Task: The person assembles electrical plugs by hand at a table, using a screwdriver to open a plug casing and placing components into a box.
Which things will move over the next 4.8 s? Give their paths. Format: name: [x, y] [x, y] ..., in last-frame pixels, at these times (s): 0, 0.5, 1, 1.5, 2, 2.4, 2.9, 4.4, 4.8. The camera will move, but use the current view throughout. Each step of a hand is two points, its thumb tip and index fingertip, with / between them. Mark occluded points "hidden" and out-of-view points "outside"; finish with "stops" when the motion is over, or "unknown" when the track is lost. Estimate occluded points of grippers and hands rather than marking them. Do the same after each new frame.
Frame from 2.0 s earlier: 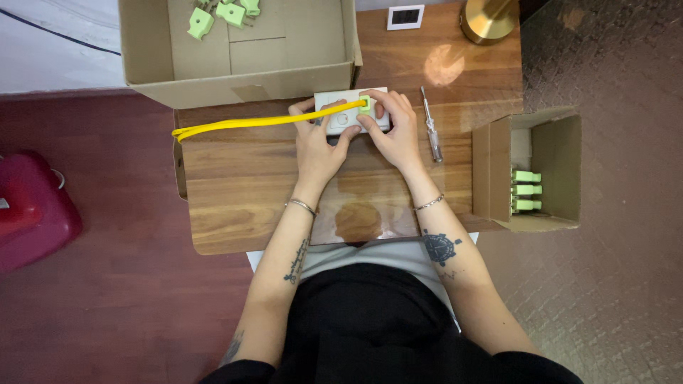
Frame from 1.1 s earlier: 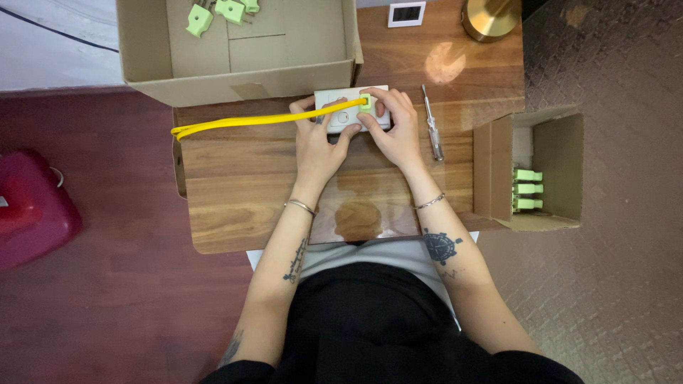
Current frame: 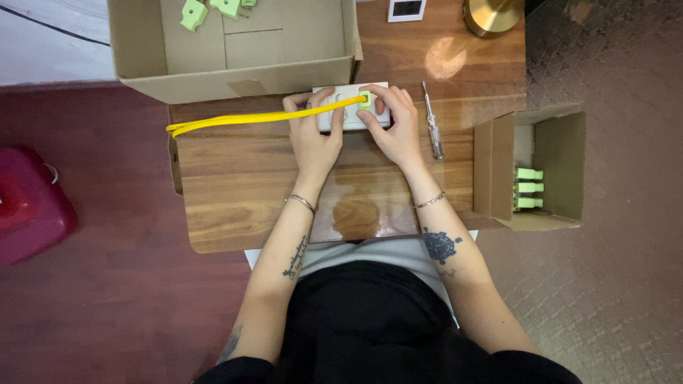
green plug with yellow cable: [364, 99] [363, 100] [364, 99] [364, 100] [364, 99] [365, 99] [365, 99] [372, 105] [385, 108]
left hand: [342, 108]/[333, 91] [342, 109]/[333, 92] [343, 109]/[332, 90] [346, 112]/[332, 91] [348, 110]/[333, 93] [363, 124]/[340, 92] [363, 125]/[340, 92] [363, 126]/[341, 92] [363, 137]/[359, 123]
right hand: [357, 110]/[363, 88] [357, 111]/[362, 88] [356, 111]/[363, 88] [356, 111]/[362, 89] [356, 111]/[362, 87] [357, 112]/[366, 86] [357, 111]/[363, 87] [368, 108]/[370, 91] [380, 114]/[384, 92]

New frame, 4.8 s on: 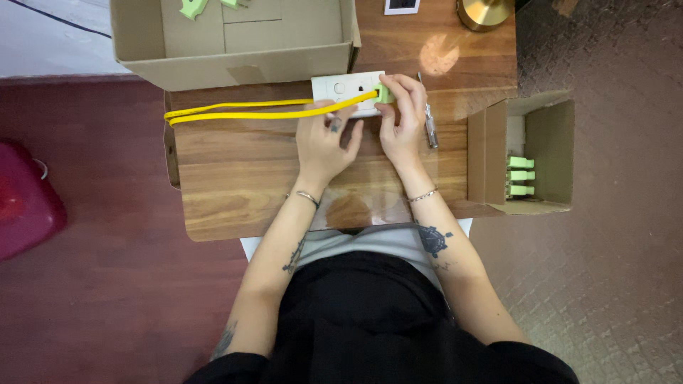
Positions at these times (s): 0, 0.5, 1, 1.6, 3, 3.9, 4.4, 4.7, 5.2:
green plug with yellow cable: [383, 94] [374, 137] [371, 145] [368, 146] stops
clear-handled screwdriver: [429, 117] [429, 117] [429, 117] [429, 117] [428, 121] [390, 129] [389, 129] [380, 130] [379, 138]
left hand: [361, 124]/[357, 109] [374, 162]/[374, 161] [371, 155]/[369, 136] [368, 159]/[365, 140] stops
right hand: [378, 100]/[382, 78] [371, 147]/[374, 127] [374, 153]/[376, 135] [403, 135]/[402, 126] [415, 119]/[426, 116] [377, 128]/[394, 123] [375, 128]/[392, 123] [366, 130]/[381, 121] [371, 138]/[370, 138]

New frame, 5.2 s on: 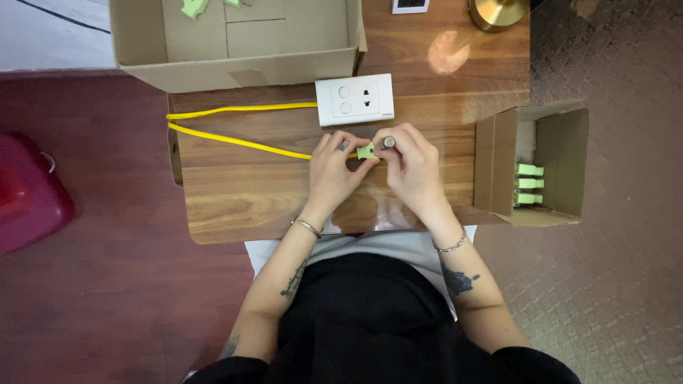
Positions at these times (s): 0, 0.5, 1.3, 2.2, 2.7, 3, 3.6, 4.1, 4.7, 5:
right hand: [376, 145]/[375, 145] [376, 153]/[380, 130] [381, 140]/[364, 123] [365, 156]/[380, 137] [386, 140]/[368, 126] [361, 166]/[375, 145] [367, 160]/[373, 127] [382, 147]/[368, 140] [370, 159]/[372, 145] [389, 139]/[368, 126]

